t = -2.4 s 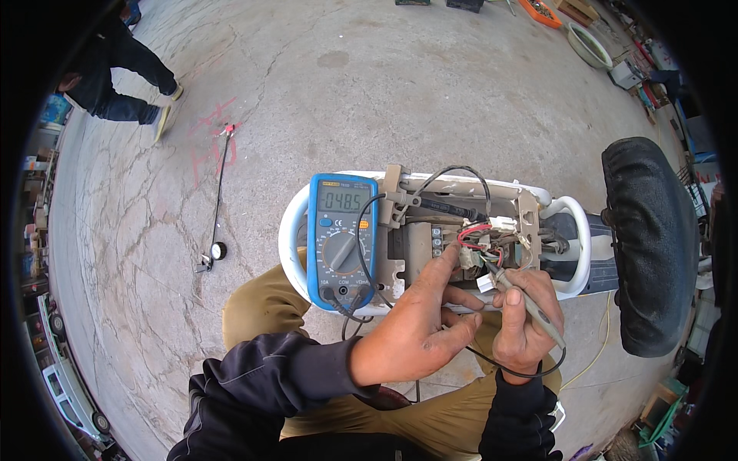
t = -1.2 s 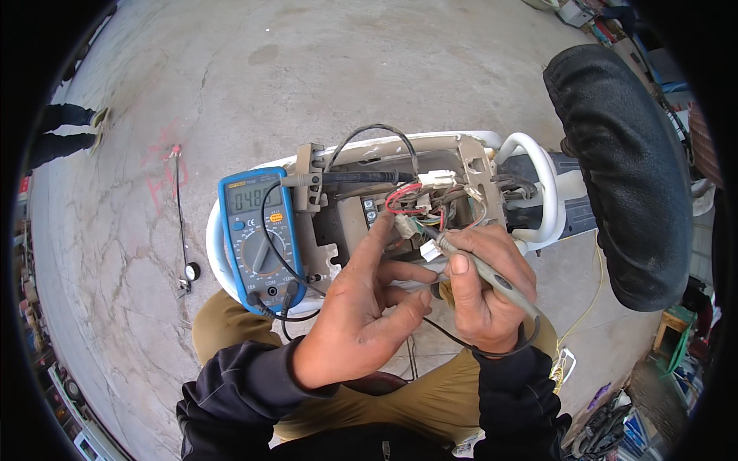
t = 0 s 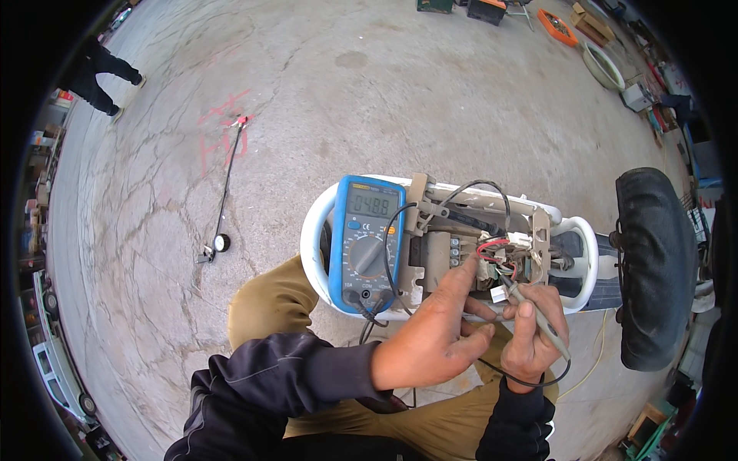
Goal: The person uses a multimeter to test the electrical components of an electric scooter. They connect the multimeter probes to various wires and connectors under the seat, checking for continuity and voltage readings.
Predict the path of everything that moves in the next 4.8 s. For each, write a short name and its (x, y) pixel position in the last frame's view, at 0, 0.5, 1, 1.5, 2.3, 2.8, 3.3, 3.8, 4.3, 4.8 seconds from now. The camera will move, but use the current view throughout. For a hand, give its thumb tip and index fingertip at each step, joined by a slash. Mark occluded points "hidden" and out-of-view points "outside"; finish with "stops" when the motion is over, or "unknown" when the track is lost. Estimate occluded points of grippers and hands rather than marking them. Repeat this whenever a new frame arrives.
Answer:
grey multimeter probe: (540, 317) (539, 317) (564, 326) (558, 326) (543, 313) (540, 310) (538, 312) (540, 324) (529, 314) (524, 312)
left hand: (486, 332)/(474, 253) (487, 332)/(475, 257) (480, 337)/(461, 253) (476, 359)/(492, 288) (475, 362)/(517, 306) (472, 330)/(482, 247) (468, 329)/(476, 254) (470, 333)/(485, 269) (468, 335)/(488, 262) (469, 335)/(493, 265)
right hand: (524, 304)/(523, 289) (523, 301)/(519, 284) (554, 310)/(559, 280) (538, 311)/(553, 286) (518, 297)/(546, 268) (515, 299)/(542, 270) (524, 291)/(541, 268) (520, 302)/(533, 280) (509, 295)/(523, 283) (507, 292)/(520, 279)

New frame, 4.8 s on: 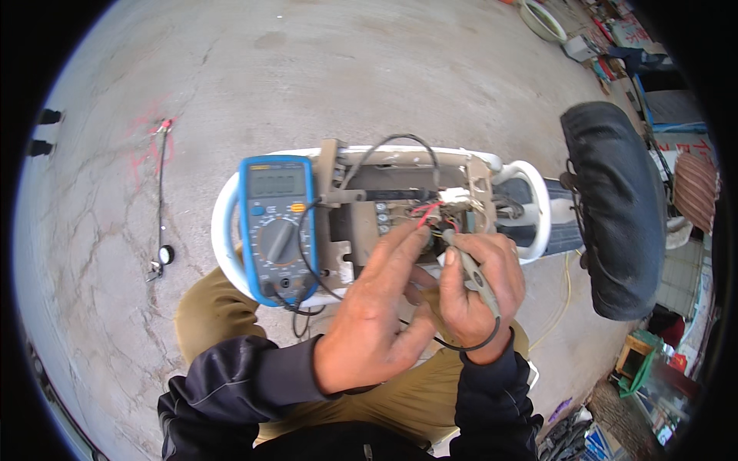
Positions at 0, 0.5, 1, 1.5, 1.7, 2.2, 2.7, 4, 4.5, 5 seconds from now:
grey multimeter probe: (473, 272) (466, 273) (467, 273) (464, 276) (460, 276) (462, 279) (471, 281) (474, 275) (491, 269) (477, 284)
left hand: (416, 306)/(427, 226) (419, 310)/(423, 231) (420, 313)/(425, 233) (412, 308)/(424, 233) (406, 307)/(419, 229) (400, 303)/(414, 227) (402, 306)/(416, 228) (410, 316)/(433, 245) (390, 310)/(406, 219) (381, 302)/(393, 212)

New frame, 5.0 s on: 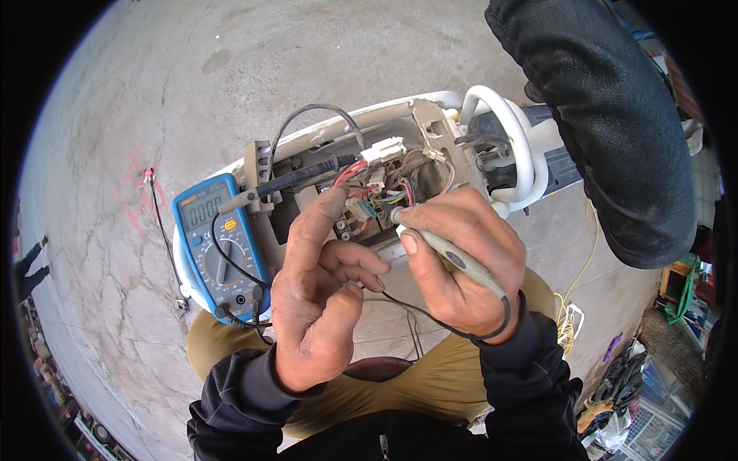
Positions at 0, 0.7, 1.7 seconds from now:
grey multimeter probe: (449, 251) (447, 246) (471, 217)
left hand: (347, 294)/(334, 194) (388, 316)/(388, 283) (397, 335)/(400, 295)
right hand: (412, 232)/(413, 214) (413, 234)/(410, 212) (433, 216)/(431, 199)

